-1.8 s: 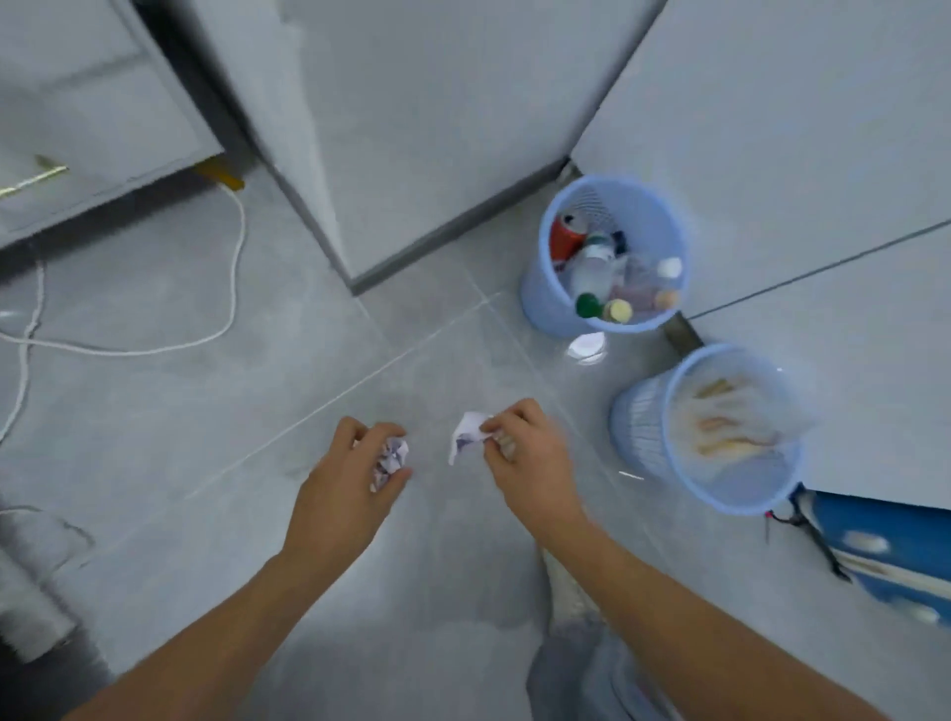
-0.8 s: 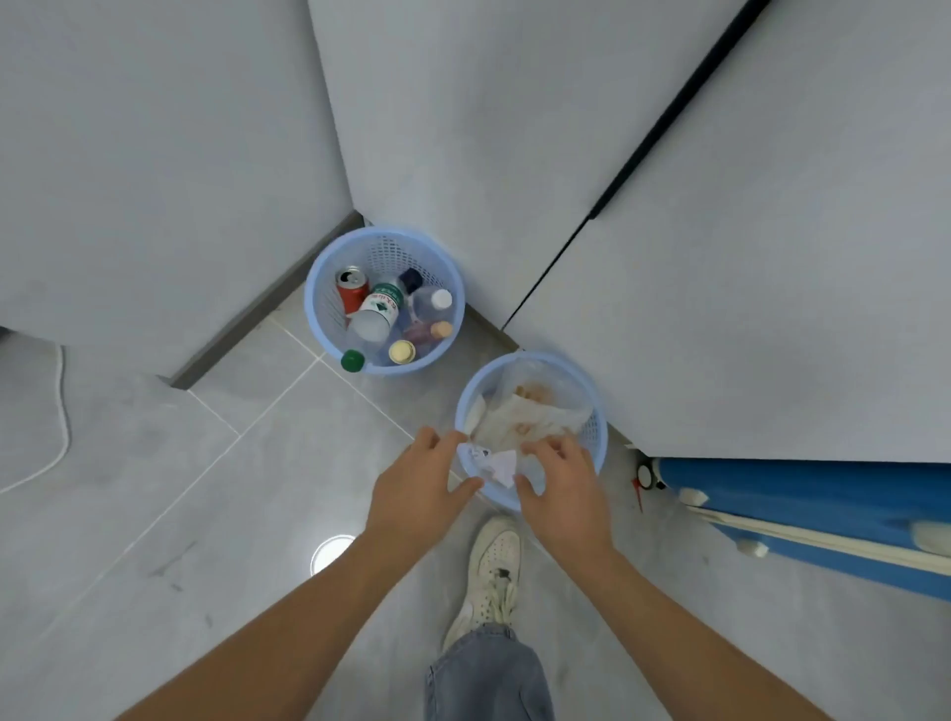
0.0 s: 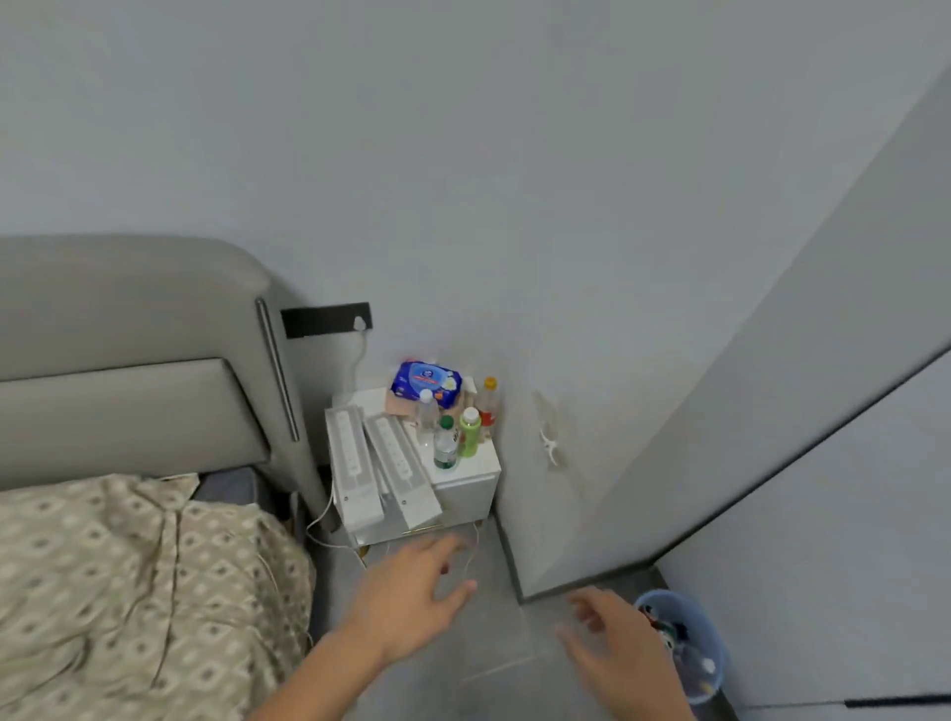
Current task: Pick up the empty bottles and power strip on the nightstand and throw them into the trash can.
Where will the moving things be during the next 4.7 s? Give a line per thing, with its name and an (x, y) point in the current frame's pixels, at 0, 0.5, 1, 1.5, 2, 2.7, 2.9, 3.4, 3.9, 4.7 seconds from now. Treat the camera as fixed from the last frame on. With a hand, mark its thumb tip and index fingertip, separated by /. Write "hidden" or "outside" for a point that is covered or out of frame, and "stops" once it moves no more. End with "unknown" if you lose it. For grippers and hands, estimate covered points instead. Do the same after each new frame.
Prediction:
clear bottle with green cap: (446, 443) (446, 443) (451, 432) (447, 443) (504, 530) (678, 625) (679, 618) (672, 623) (655, 621) (655, 621)
lime green bottle with white cap: (470, 433) (470, 433) (467, 425) (470, 439) (529, 555) (717, 659) (710, 651) (690, 647) (687, 640) (687, 640)
left hand: (477, 581)/(473, 541) (434, 425)/(425, 404) (457, 424)/(452, 405) (446, 439)/(444, 427) (517, 520)/(509, 507) (687, 631)/(684, 617) (685, 628)/(685, 614) (679, 646)/(679, 629) (692, 635)/(682, 613) (415, 471)/(413, 458)
right hand: (555, 635)/(561, 615) (456, 433)/(460, 418) (470, 425)/(466, 406) (476, 439)/(479, 424) (541, 560)/(552, 548) (729, 673)/(746, 668) (717, 664)/(733, 660) (691, 663)/(705, 657) (696, 639)/(705, 638) (459, 479)/(467, 469)

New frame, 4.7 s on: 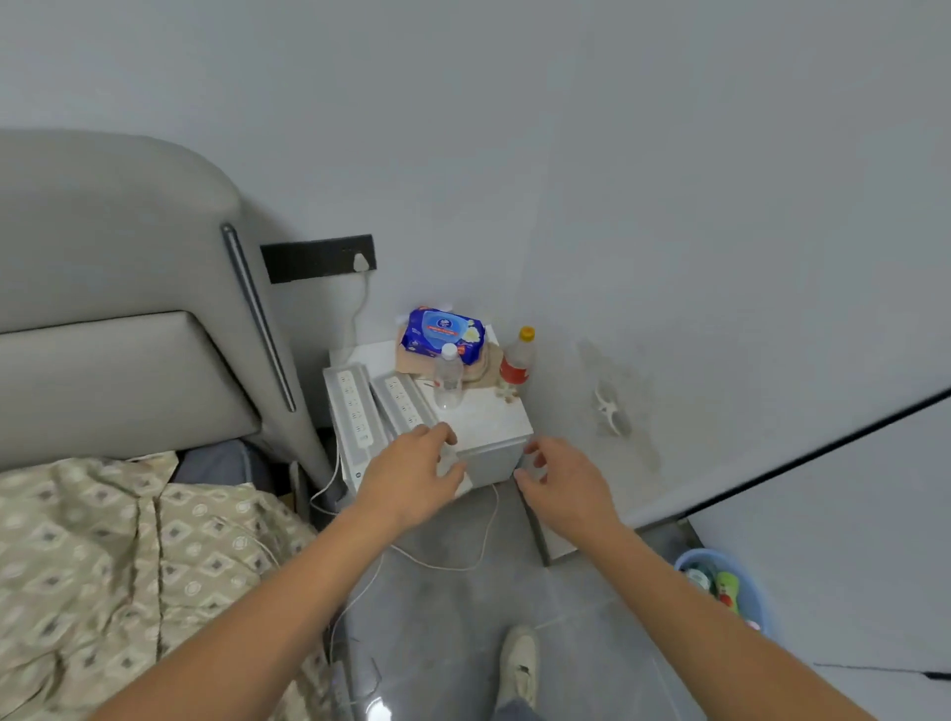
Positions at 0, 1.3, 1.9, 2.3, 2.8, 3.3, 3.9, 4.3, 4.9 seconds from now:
clear bottle with white cap: (447, 378) (475, 427) (688, 630) (728, 590) (712, 596) (727, 601) stops
red-label bottle with yellow cap: (516, 364) (529, 447) (750, 694) (774, 620) (745, 616) (754, 618) (759, 628) stops
left hand: (464, 461)/(456, 441) (501, 431)/(495, 418) (724, 662)/(725, 645) (751, 614)/(750, 598) (729, 644)/(728, 624) (745, 636)/(734, 610) (680, 653)/(657, 611) (420, 492)/(402, 471) (393, 436)/(364, 417)
right hand: (519, 467)/(526, 452) (554, 436)/(565, 434) (815, 719)/(832, 710) (811, 646)/(824, 639) (757, 661)/(772, 642) (754, 641)/(773, 628) (676, 669)/(684, 652) (450, 506)/(462, 485) (403, 449)/(407, 416)

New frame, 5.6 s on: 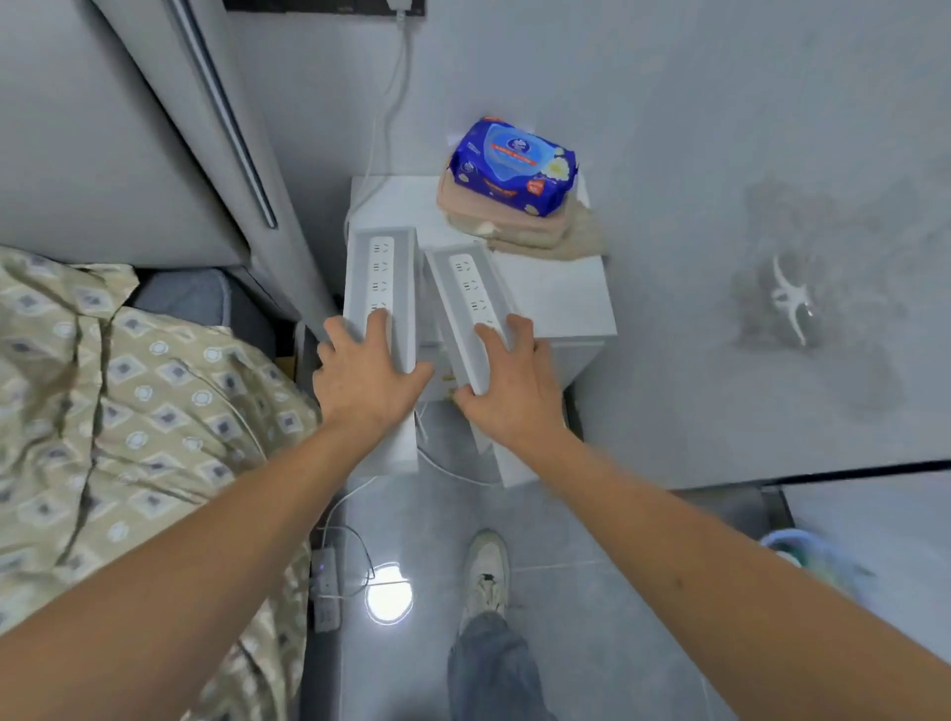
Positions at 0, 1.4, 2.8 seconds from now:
white power strip package: (382, 339) outside outside
white power strip package: (484, 349) outside outside
left hand: (427, 367)/(384, 324) outside outside
right hand: (464, 387)/(482, 329) outside outside

